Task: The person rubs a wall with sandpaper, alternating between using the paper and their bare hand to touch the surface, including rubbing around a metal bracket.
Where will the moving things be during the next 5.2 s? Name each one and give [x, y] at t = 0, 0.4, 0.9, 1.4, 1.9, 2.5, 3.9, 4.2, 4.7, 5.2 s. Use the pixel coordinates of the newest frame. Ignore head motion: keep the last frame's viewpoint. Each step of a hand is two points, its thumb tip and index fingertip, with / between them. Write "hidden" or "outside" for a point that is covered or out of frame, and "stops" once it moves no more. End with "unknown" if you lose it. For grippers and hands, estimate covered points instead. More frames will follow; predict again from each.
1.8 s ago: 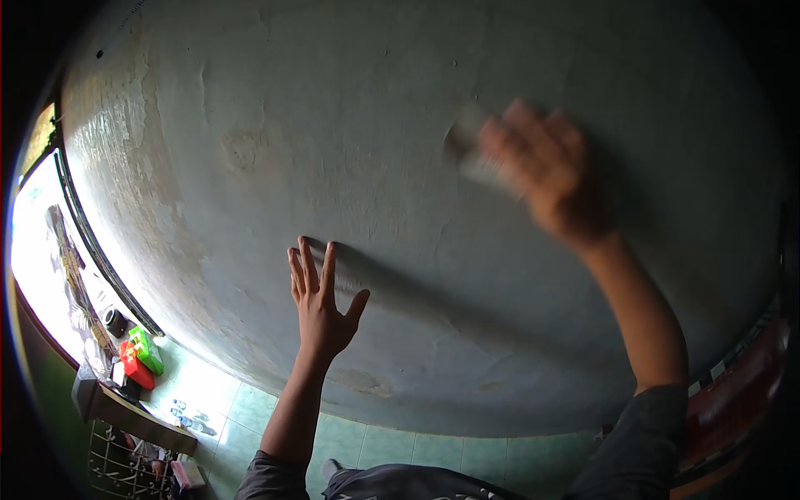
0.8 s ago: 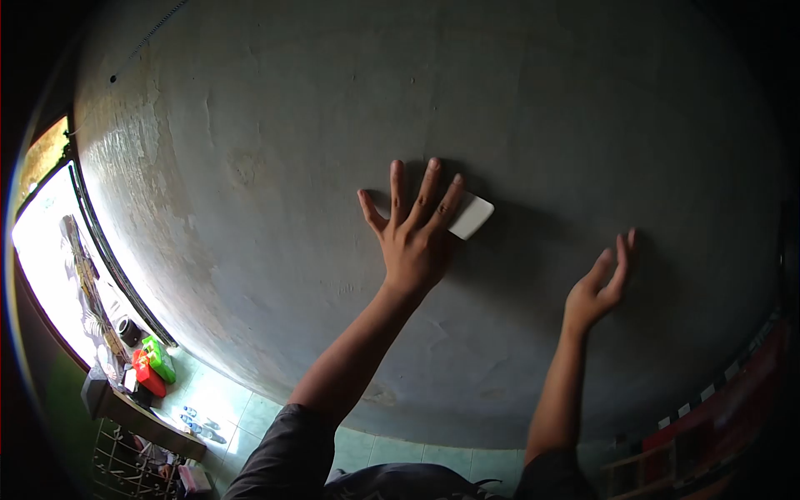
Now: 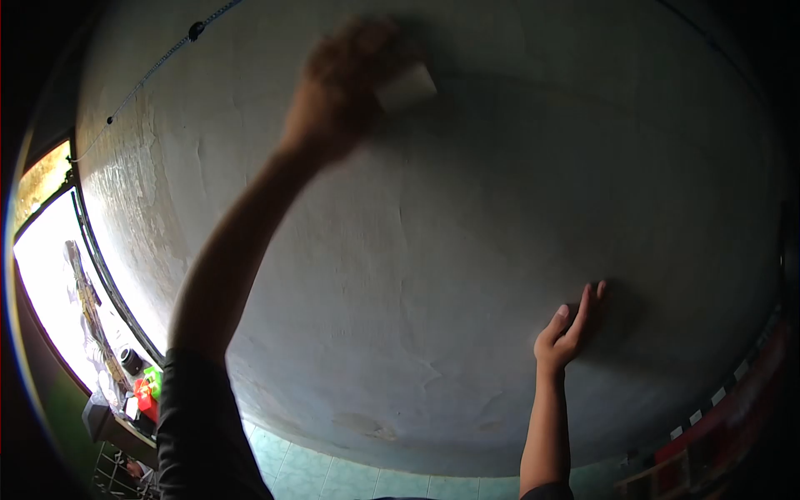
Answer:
piece of sandpaper: [398, 82] [429, 240] [401, 138] [384, 68] [438, 107] [426, 52] hidden [568, 273] [583, 217] [555, 87]
left hand: [410, 99]/[420, 52] [425, 242]/[460, 209] [400, 150]/[425, 113] [388, 90]/[417, 56] [429, 119]/[462, 87] [420, 68]/[448, 33] [556, 260]/[590, 237] [557, 270]/[591, 243] [572, 220]/[607, 190] [552, 105]/[586, 79]

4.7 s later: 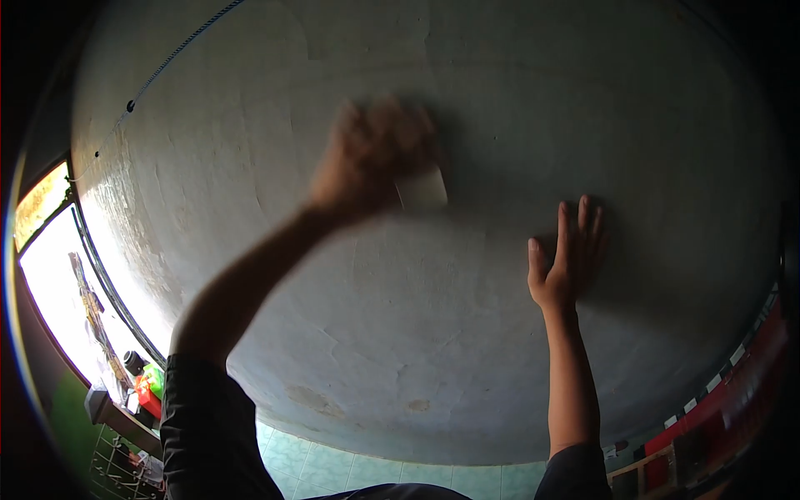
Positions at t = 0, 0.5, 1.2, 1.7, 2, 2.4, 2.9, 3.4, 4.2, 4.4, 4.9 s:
piece of sandpaper: [416, 179] [355, 69] [449, 207] [413, 56] [450, 320] [467, 166] [418, 27] [461, 92] [398, 50] [458, 274] [488, 257]
left hand: [409, 184]/[437, 147] [365, 84]/[382, 49] [435, 207]/[475, 170] [411, 77]/[435, 39] [450, 300]/[483, 295] [454, 173]/[491, 134] [414, 46]/[436, 11] [446, 108]/[485, 77] [408, 74]/[435, 41] [442, 277]/[483, 266] [477, 254]/[512, 231]
right hand: [536, 237]/[565, 201] [536, 238]/[564, 203] [549, 241]/[577, 206] [555, 242]/[583, 209] [556, 244]/[586, 212] [558, 244]/[586, 212] [560, 244]/[587, 213] [563, 244]/[587, 213] [562, 255]/[593, 225] [560, 264]/[591, 230] unknown

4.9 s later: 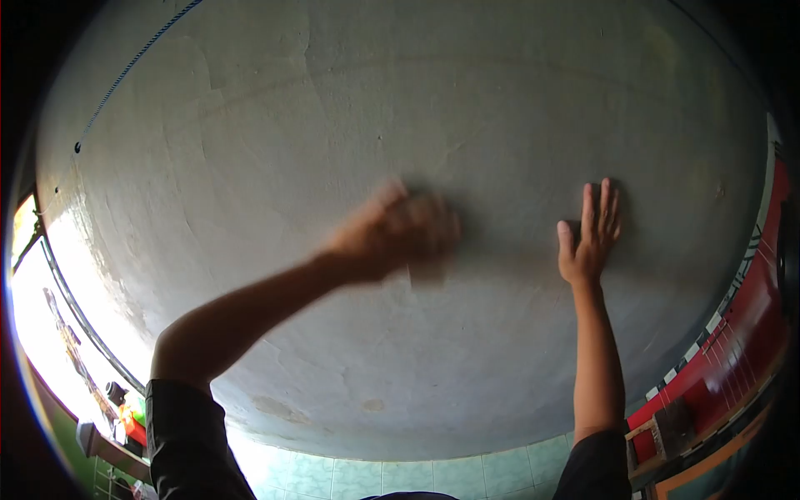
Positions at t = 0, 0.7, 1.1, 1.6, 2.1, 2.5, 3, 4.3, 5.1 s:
piece of sandpaper: [424, 256] [475, 322] [494, 186] [501, 205] [507, 224] [518, 285] hidden [483, 57] [554, 103]
left hand: [412, 254]/[446, 229] [468, 310]/[498, 300] [481, 195]/[516, 157] [435, 70]/[469, 34] [487, 232]/[526, 206] [509, 281]/[532, 261] [456, 45]/[483, 12] [469, 79]/[498, 51] [549, 123]/[574, 94]

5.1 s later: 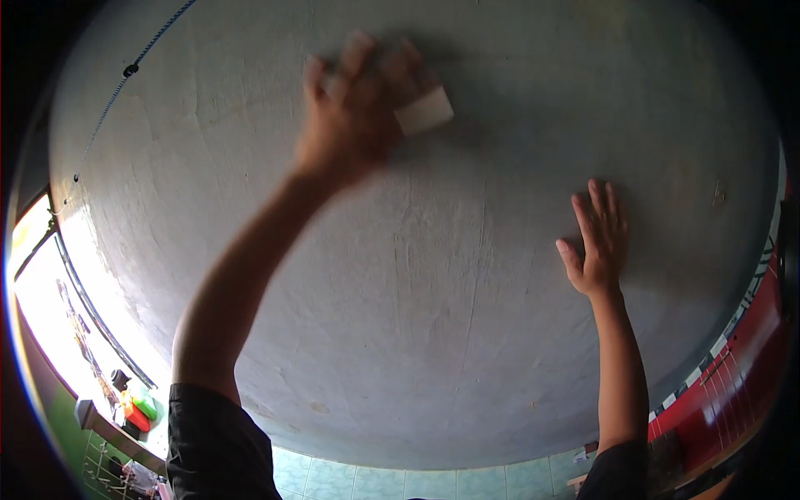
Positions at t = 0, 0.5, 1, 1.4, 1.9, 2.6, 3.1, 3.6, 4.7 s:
piece of sandpaper: [410, 105] [385, 86] [422, 308] [410, 210] [356, 62] [375, 70] [437, 131] [472, 173] [475, 184]
left hand: [410, 130]/[434, 88] [386, 113]/[409, 73] [415, 302]/[451, 290] [389, 218]/[433, 182] [352, 76]/[375, 41] [363, 85]/[378, 50] [423, 163]/[462, 127] [451, 179]/[504, 160] [492, 223]/[519, 196]
right hand: [560, 236]/[574, 192] [569, 235]/[578, 196] [571, 234]/[581, 197] [573, 234]/[582, 197] [572, 234]/[584, 197] [574, 259]/[598, 225] [573, 273]/[594, 235] [577, 285]/[591, 253] [582, 287]/[589, 259]

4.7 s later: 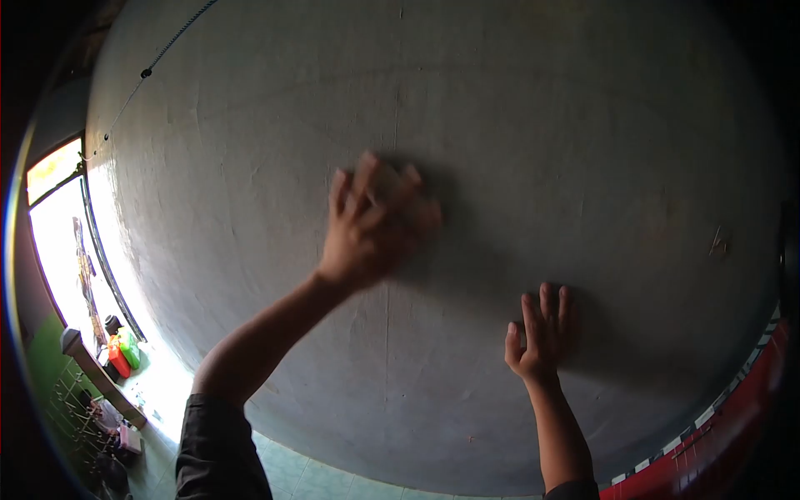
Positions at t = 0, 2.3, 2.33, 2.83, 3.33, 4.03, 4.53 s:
piece of sandpaper: [395, 195] hidden hidden [454, 295] [450, 337] [432, 368] [433, 298]
left hand: [414, 236]/[437, 211] [421, 254]/[445, 226] [400, 202]/[423, 172] [443, 289]/[476, 281] [439, 332]/[474, 329] [432, 369]/[464, 361] [413, 300]/[448, 298]
right hand: [516, 323]/[526, 293] [562, 303]/[597, 271] [561, 304]/[596, 272] [562, 305]/[595, 273] [562, 309]/[594, 277] [565, 308]/[593, 280] [564, 312]/[593, 284]

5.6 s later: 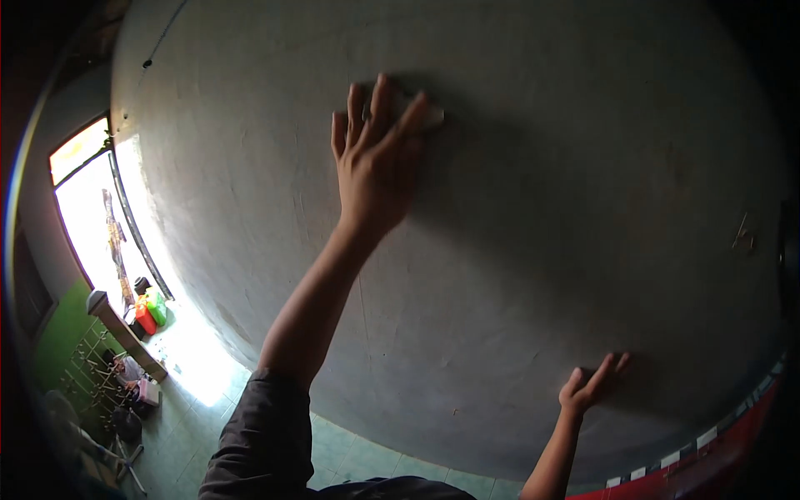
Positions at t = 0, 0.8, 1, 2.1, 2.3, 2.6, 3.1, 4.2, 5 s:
piece of sandpaper: [412, 112] [510, 106] [418, 51] [685, 225] [540, 21] [645, 229] [537, 201] [403, 216] [611, 143]
left hand: [423, 150]/[433, 112] [514, 140]/[537, 106] [458, 81]/[459, 41] [669, 225]/[689, 218] [573, 66]/[585, 40] [626, 242]/[651, 233] [512, 225]/[538, 198] [340, 239]/[348, 220] [301, 243]/[302, 214]
right hand: [582, 370]/[616, 354] [614, 379]/[642, 365] [613, 378]/[642, 365] unknown

